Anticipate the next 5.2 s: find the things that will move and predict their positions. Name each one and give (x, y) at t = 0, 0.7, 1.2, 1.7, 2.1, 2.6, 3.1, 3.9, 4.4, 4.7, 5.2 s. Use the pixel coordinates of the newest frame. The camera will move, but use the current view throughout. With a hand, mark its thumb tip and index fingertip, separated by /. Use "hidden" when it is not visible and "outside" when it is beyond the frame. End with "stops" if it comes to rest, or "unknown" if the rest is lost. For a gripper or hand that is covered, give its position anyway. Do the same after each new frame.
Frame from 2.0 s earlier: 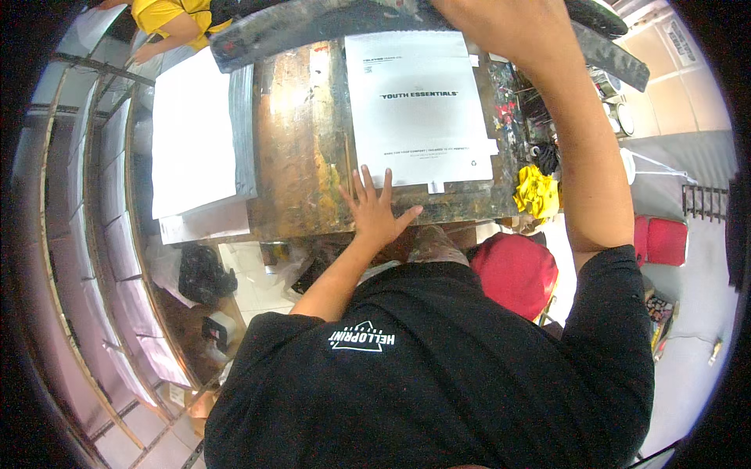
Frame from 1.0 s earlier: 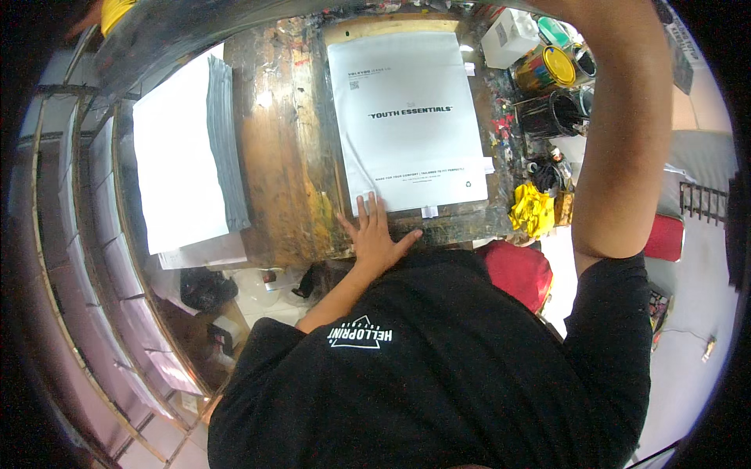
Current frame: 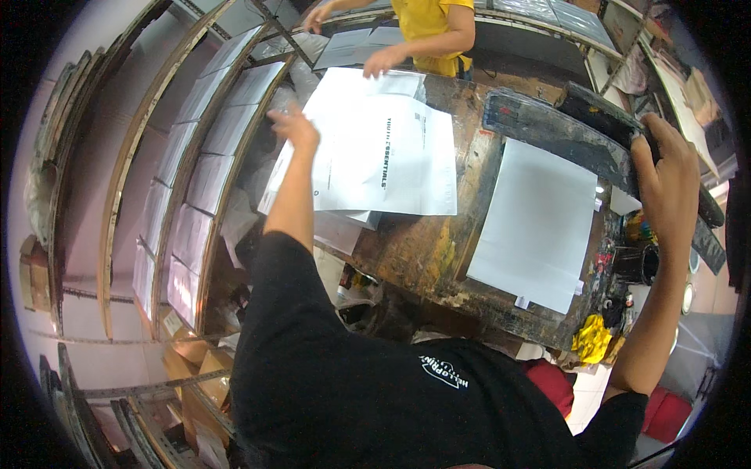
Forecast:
screen printing frame: (569, 135) (547, 212) (541, 220) (542, 221) (578, 220) (594, 145) (618, 92) (584, 182) (546, 220) stops
ink-stained squeegee: (643, 138) (521, 301) (552, 184) (553, 190) (576, 278) (649, 141) (642, 164) (630, 194) (521, 299) (548, 193) (558, 162)
white plastic mailer bag: (378, 155) (391, 89) (391, 89) hidden hidden hidden hidden hidden hidden hidden hidden
white plastic mailer bag: (537, 223) (537, 223) (537, 223) (537, 223) (537, 223) (537, 223) (577, 206) (394, 149) stops
left hand: (321, 127)/(311, 107) (436, 265)/(465, 285) (422, 279)/(437, 296) (422, 282)/(447, 296) (397, 248)/(479, 263) (500, 311)/(487, 267) (513, 264)/(510, 233) (462, 218)/(474, 176) (434, 267)/(448, 285) (425, 276)/(430, 293) (425, 284)/(439, 292)
right hand: (639, 136)/(649, 115) (508, 311)/(519, 294) (532, 186)/(539, 172) (531, 188)/(541, 180) (552, 268)/(571, 257) (635, 128)/(650, 145) (642, 71)/(662, 103) (608, 178)/(627, 148) (504, 302)/(514, 285) (529, 196)/(538, 183) (538, 163)/(547, 156)

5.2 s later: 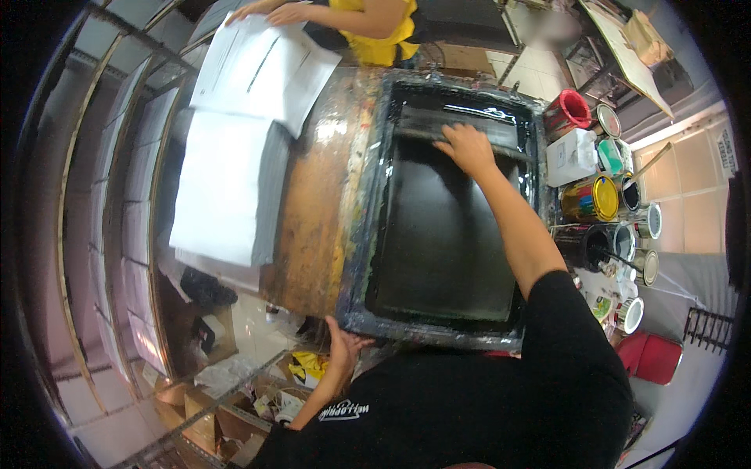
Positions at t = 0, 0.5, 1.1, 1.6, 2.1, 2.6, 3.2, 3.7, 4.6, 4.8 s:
screen printing frame: (452, 211) (427, 261) (414, 203) (418, 71) (421, 155) (450, 248) (449, 211) (450, 208) (423, 254) (414, 216)
ink-stained squeegee: (464, 141) (468, 306) (585, 191) (581, 160) (576, 136) (466, 295) (451, 241) (471, 118) (518, 253) (559, 197)
white plastic mailer bag: (448, 303) (448, 303) (448, 303) (460, 224) (304, 193) (221, 220) (221, 220) (221, 220) hidden hidden
left hand: (327, 313)/(354, 309) (277, 327)/(359, 304) (425, 325)/(395, 276) (431, 300)/(420, 262) (204, 204)/(200, 177) (278, 314)/(348, 278) (333, 297)/(358, 307) (329, 309)/(362, 309) (393, 311)/(383, 255) (422, 319)/(399, 274)
right hand: (438, 146)/(449, 136) (446, 313)/(468, 297) (515, 154)/(572, 175) outside/(603, 80) (501, 105)/(551, 96) (435, 296)/(458, 267) (432, 250)/(436, 226) (445, 121)/(455, 111) (471, 250)/(510, 213) (500, 192)/(549, 189)

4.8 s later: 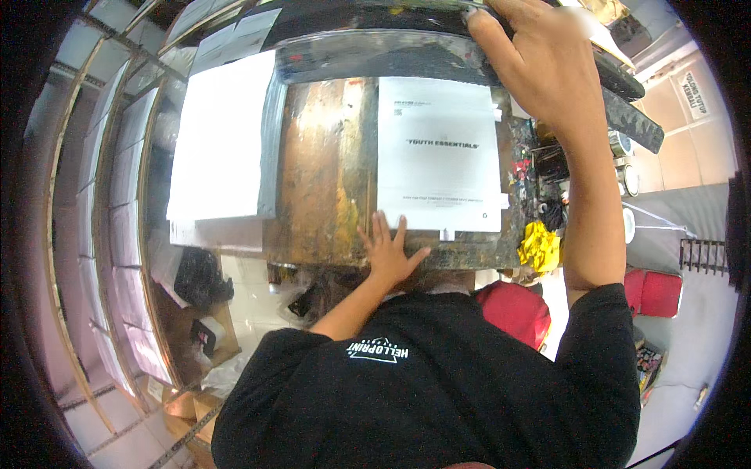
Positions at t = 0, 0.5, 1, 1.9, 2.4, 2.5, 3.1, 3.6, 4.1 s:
screen printing frame: (428, 53) outside (429, 5) (444, 148) (435, 149) (434, 146) (442, 148) (447, 125) outside
ink-stained squeegee: (510, 21) (517, 2) outside (447, 240) (435, 107) (436, 81) (456, 185) (510, 108) outside
white plastic mailer bag: (439, 152) (443, 143) (398, 144) (282, 50) (282, 50) (282, 50) (282, 50) hidden hidden
white plastic mailer bag: hidden hidden (499, 144) (499, 144) (499, 144) (499, 144) (499, 144) (499, 144) (458, 123)
left hand: (429, 252)/(399, 212) (430, 256)/(396, 220) (299, 177)/(296, 160) (334, 234)/(369, 244) (332, 247)/(354, 263) (331, 251)/(354, 265) (326, 247)/(357, 248) (421, 234)/(392, 193) (433, 236)/(407, 201)
right hand: (476, 13)/(507, 29) outside outside (428, 251)/(433, 233) (416, 114)/(420, 101) (414, 87)/(422, 79) (430, 186)/(443, 173) (470, 103)/(489, 79) outside

